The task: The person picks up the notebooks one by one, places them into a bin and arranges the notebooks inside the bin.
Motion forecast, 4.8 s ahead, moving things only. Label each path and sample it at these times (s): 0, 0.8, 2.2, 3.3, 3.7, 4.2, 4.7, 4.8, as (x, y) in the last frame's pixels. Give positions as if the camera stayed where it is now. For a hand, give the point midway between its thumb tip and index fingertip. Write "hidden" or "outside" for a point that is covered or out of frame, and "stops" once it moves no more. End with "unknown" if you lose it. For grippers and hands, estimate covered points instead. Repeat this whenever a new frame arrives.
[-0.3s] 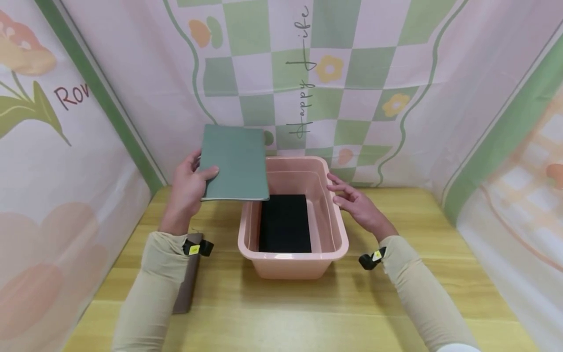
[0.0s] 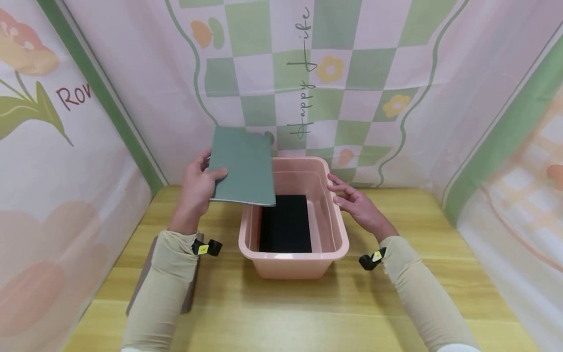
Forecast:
green notebook: (243, 166) (256, 173) (279, 180) (287, 184) (289, 186) (293, 189) (293, 196) (292, 197)
left hand: (230, 158) (246, 163) (270, 165) (280, 169) (282, 172) stops

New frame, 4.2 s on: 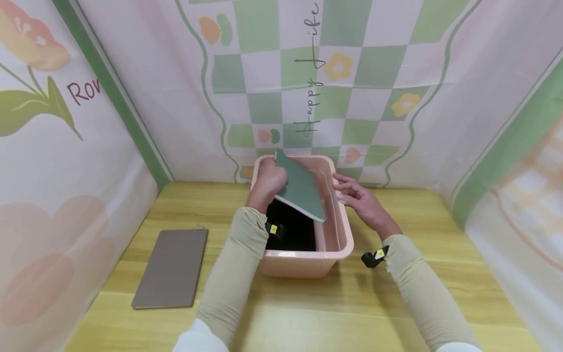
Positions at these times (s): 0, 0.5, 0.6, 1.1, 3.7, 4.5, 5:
green notebook: (299, 188) (298, 194) (297, 196) (295, 202) (292, 213) (286, 222) (286, 222)
left hand: (289, 175) (292, 173) (292, 173) (294, 185) (293, 190) (316, 170) (317, 161)

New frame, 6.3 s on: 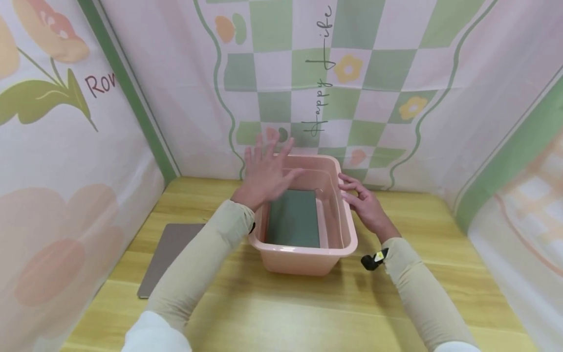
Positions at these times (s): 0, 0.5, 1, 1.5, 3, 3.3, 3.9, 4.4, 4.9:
left hand: (310, 152) (298, 151) (285, 153) (264, 160) (221, 189) (216, 194) (203, 207) (197, 220) (188, 233)

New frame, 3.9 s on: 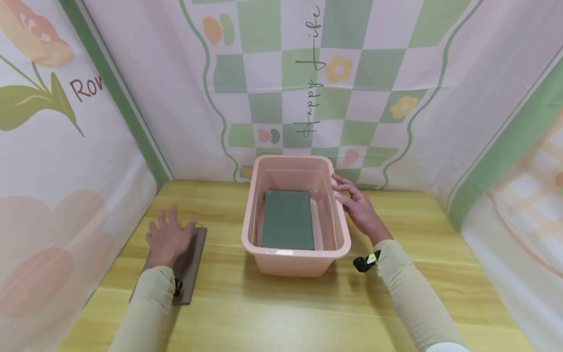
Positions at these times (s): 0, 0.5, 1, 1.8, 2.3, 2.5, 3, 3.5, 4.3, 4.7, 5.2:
brown notebook: (180, 266) (180, 266) (180, 266) (172, 266) (172, 265) (173, 265) (176, 258) (175, 256) (171, 251) (171, 243) (174, 233)
left hand: (195, 211) (190, 224) (181, 237) (175, 249) (176, 253) (176, 251) (180, 242) (177, 237) (168, 227) (166, 220) (165, 207)

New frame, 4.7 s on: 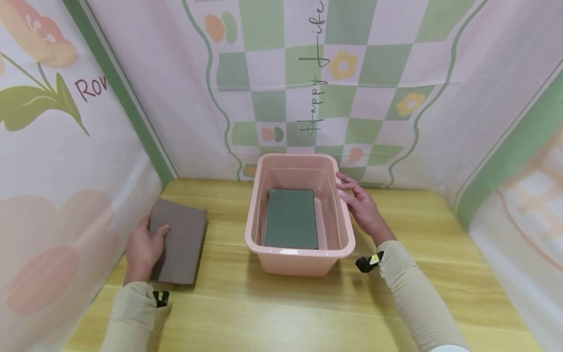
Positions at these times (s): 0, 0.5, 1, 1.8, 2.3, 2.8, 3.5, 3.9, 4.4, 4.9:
brown notebook: (174, 242) (177, 232) (178, 222) (186, 201) (193, 191) (199, 179) (217, 170) (229, 167) (245, 164) (260, 165)
left hand: (170, 219) (169, 206) (167, 197) (173, 175) (181, 164) (183, 155) (202, 144) (217, 142) (231, 137) (248, 138)

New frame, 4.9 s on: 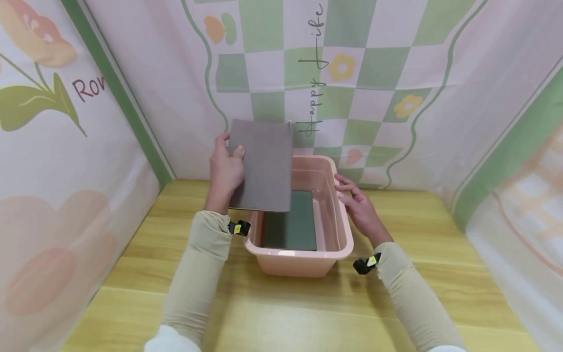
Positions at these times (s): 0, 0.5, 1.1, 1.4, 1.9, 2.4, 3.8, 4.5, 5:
brown notebook: (259, 166) (270, 166) (281, 169) (287, 171) (293, 175) (295, 183) (294, 197) (295, 204) (296, 208)
left hand: (247, 139) (256, 138) (269, 139) (274, 141) (280, 144) (284, 152) (284, 165) (293, 175) (293, 178)

